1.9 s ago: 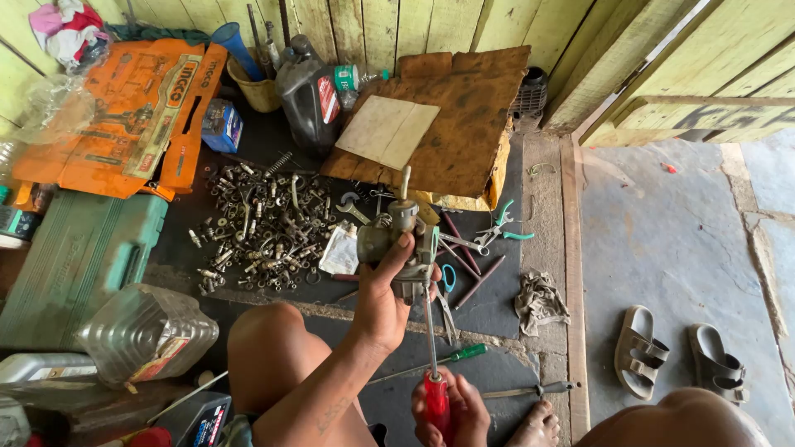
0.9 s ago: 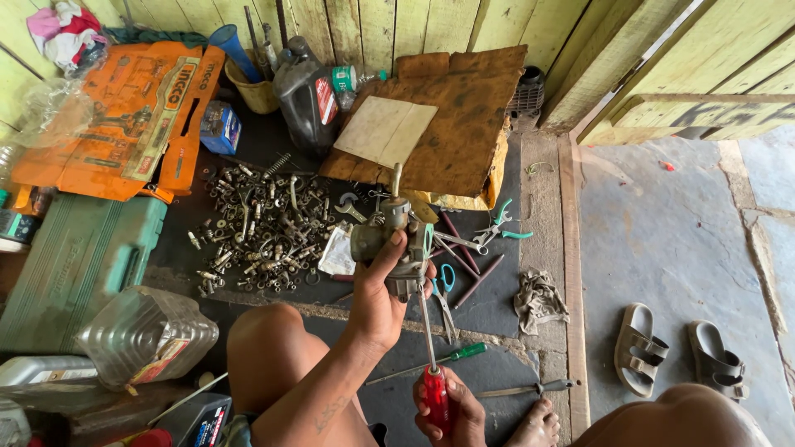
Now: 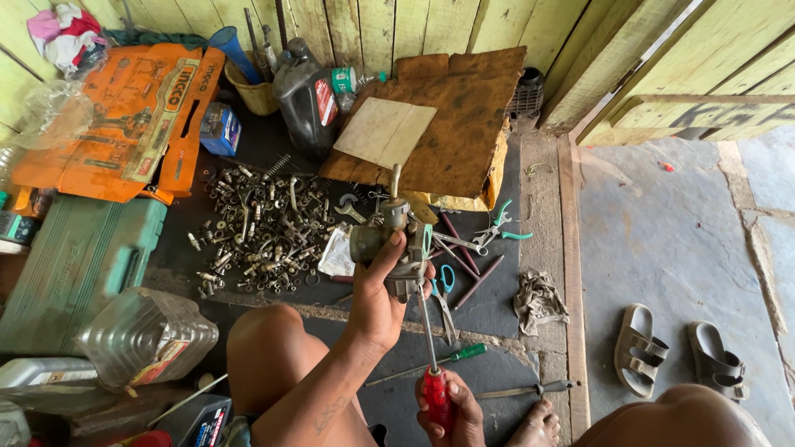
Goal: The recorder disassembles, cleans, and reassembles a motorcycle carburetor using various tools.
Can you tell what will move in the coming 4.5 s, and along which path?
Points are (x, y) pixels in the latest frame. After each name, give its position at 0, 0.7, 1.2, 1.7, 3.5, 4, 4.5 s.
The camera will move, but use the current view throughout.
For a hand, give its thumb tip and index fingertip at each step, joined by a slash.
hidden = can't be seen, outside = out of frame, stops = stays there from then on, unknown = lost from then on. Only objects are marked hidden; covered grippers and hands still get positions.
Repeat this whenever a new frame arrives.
right hand: (452, 380)/(431, 372) (453, 381)/(439, 373) (453, 386)/(451, 375) (449, 390)/(452, 376) unknown

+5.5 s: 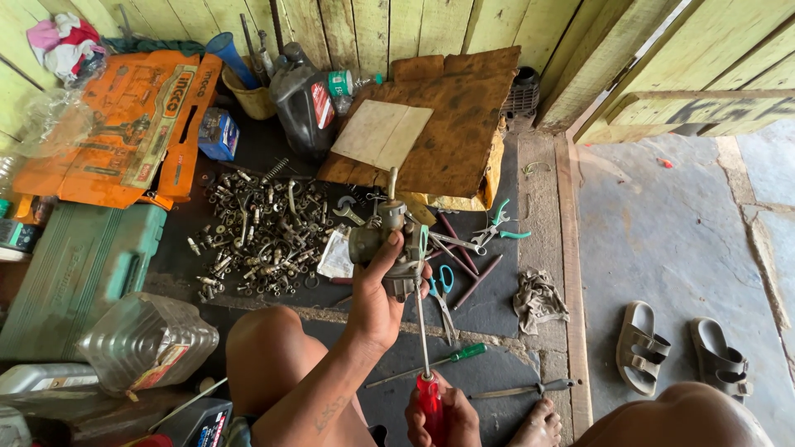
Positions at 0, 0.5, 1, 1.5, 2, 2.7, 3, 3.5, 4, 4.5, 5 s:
metal carburetor with green gasket: (391, 246) (388, 242) (390, 243) (389, 243) (394, 240) (392, 229) (401, 228) (408, 226) (394, 235) stops
left hand: (395, 237)/(410, 236) (390, 232)/(408, 232) (392, 234)/(411, 233) (392, 234)/(410, 235) (417, 257)/(418, 239) (419, 255)/(407, 223) (418, 261)/(413, 226) (411, 255)/(389, 195) (393, 264)/(418, 229) (382, 241)/(429, 235) (383, 242)/(428, 237)

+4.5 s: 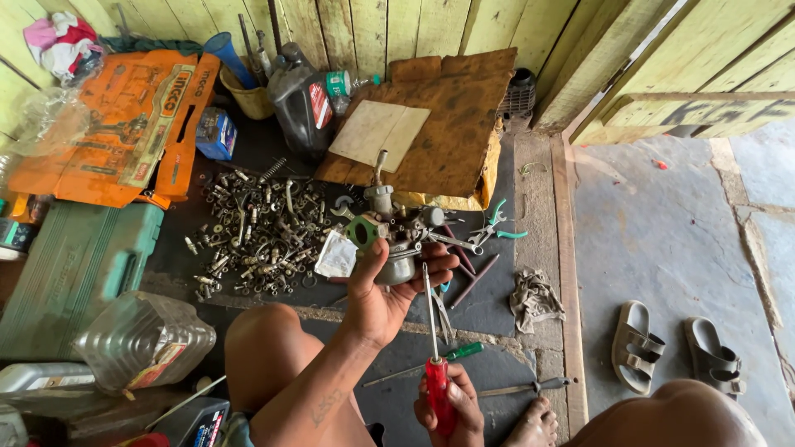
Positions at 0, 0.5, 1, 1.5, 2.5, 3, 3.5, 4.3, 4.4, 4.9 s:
metal carburetor with green gasket: (391, 231) (393, 231) (399, 233) (398, 234) (401, 237) (412, 239) (423, 250) (423, 246) (421, 246) (415, 241)
red-handled screwdriver: (436, 365) (436, 362) (441, 370) (437, 368) (437, 368) (426, 373) (416, 377) (443, 350) (435, 348) (425, 347)
left hand: (378, 241)/(425, 235) (379, 241)/(424, 237) (390, 249)/(436, 249) (394, 249)/(437, 251) (396, 253)/(430, 251) (401, 257)/(429, 253) (416, 265)/(444, 259) (423, 265)/(447, 259) (423, 264)/(444, 257) (429, 261)/(423, 241)

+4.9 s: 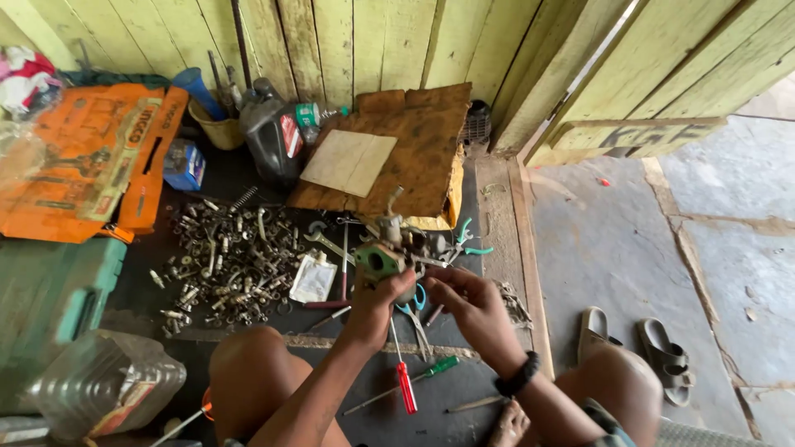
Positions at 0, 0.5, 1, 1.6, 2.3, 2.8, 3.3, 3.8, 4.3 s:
metal carburetor with green gasket: (395, 256) (398, 252) (412, 251) stops
left hand: (408, 274)/(402, 256) (412, 268)/(401, 250) (426, 273)/(411, 250) stops
right hand: (433, 283)/(424, 275) (432, 288)/(427, 272) (434, 286)/(428, 286) (440, 291)/(437, 290) (442, 290)/(432, 285) stops

